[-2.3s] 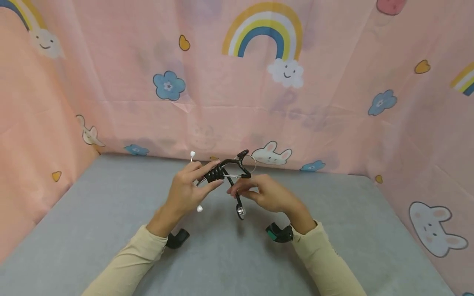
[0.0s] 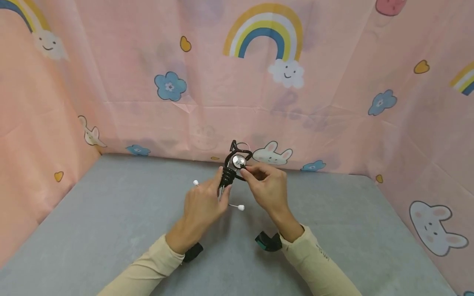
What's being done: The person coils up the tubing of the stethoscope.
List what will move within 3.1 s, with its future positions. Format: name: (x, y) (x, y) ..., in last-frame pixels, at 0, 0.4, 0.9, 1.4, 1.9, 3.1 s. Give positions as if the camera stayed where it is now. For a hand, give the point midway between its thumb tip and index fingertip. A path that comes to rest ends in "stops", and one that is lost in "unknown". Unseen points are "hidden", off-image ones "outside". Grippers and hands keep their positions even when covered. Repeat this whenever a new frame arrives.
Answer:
black stethoscope with white eartips: (228, 176) (234, 178) (237, 180) (226, 174) (222, 178) (223, 190)
left hand: (234, 176) (238, 180) (242, 182) (231, 175) (226, 177) (222, 187)
right hand: (250, 169) (254, 168) (254, 166) (252, 165) (249, 173) (251, 188)

